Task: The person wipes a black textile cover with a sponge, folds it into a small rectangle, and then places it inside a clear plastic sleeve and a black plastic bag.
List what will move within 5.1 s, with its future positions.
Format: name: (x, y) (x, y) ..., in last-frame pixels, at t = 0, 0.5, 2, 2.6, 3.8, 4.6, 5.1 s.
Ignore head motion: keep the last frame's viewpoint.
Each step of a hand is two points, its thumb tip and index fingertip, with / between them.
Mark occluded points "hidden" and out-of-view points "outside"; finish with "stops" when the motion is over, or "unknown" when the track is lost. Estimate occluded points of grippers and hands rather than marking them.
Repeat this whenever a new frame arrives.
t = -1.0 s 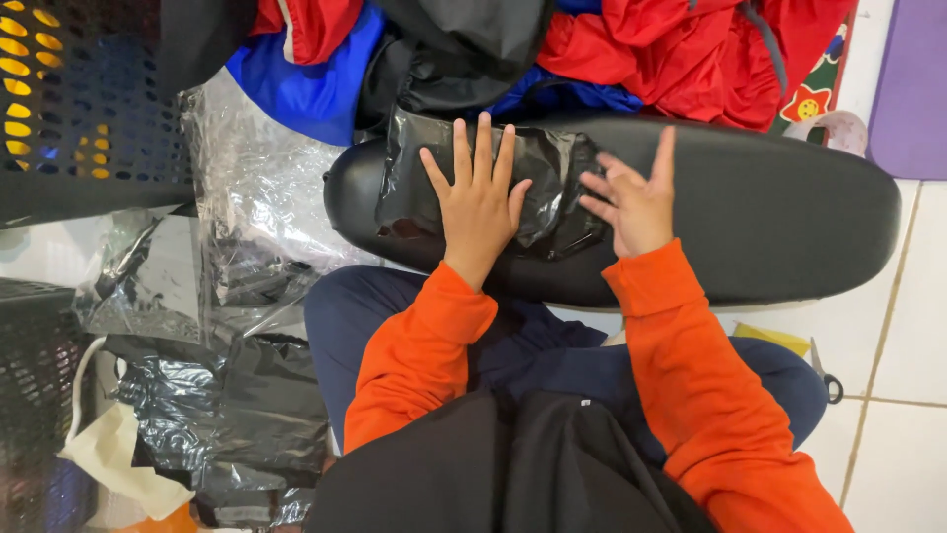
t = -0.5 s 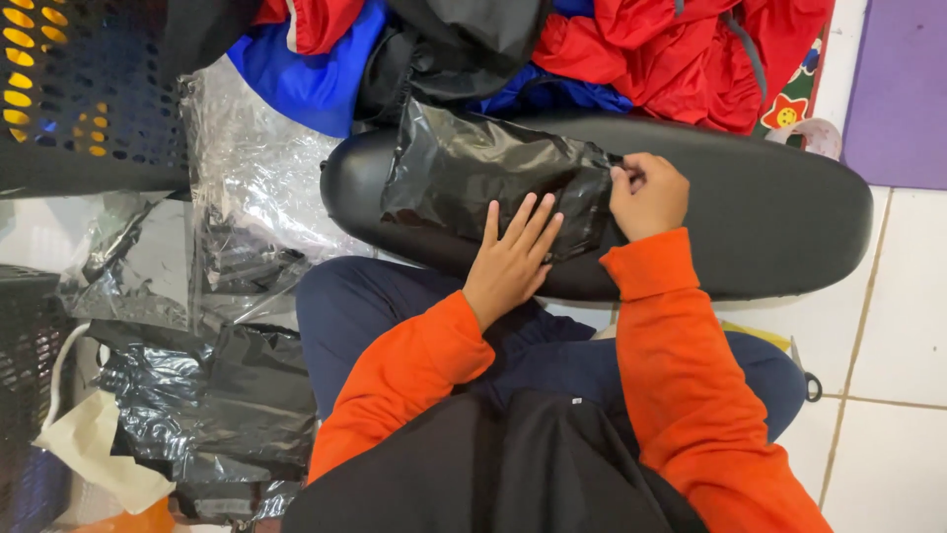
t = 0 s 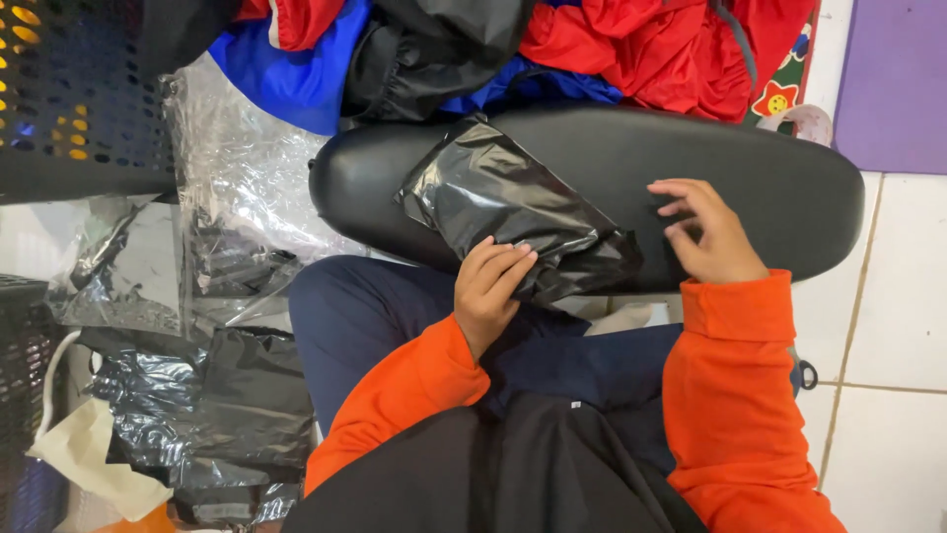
black plastic bag package: (518, 210) (560, 219) (597, 172) (582, 179) (567, 173) (561, 162) (562, 164)
left hand: (530, 271)/(543, 250) (536, 263)/(559, 251) (533, 229)/(529, 235) (525, 202)/(518, 201) (525, 199)/(556, 174) (551, 196)/(558, 150) (542, 188)/(544, 147)
right hand: (672, 230)/(655, 187) (639, 271)/(638, 274) (661, 238)/(654, 233) (664, 190)/(651, 204) (616, 182)/(628, 188) (560, 195)/(568, 147) (557, 193)/(562, 145)

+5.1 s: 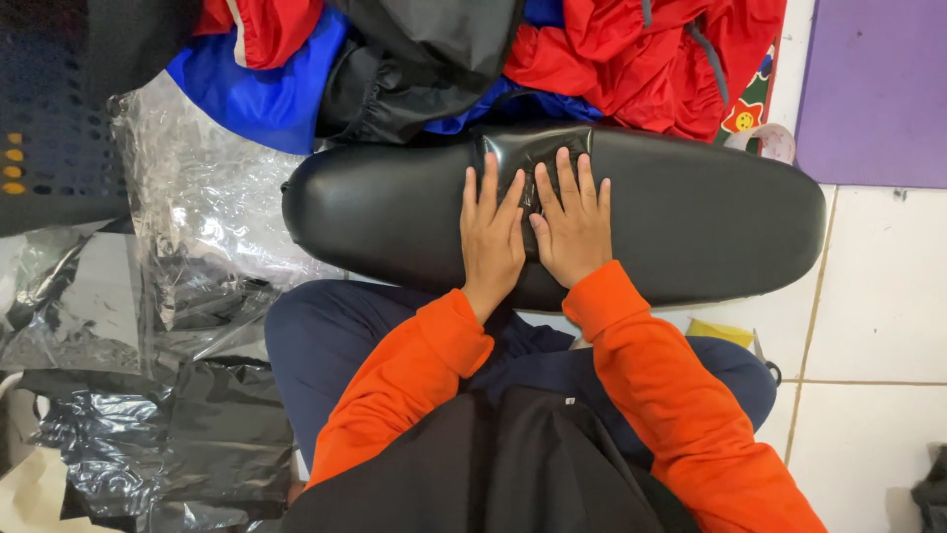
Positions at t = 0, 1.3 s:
black plastic bag package: (539, 185) (546, 205)
right hand: (534, 213)/(538, 166) (593, 171)/(642, 133)

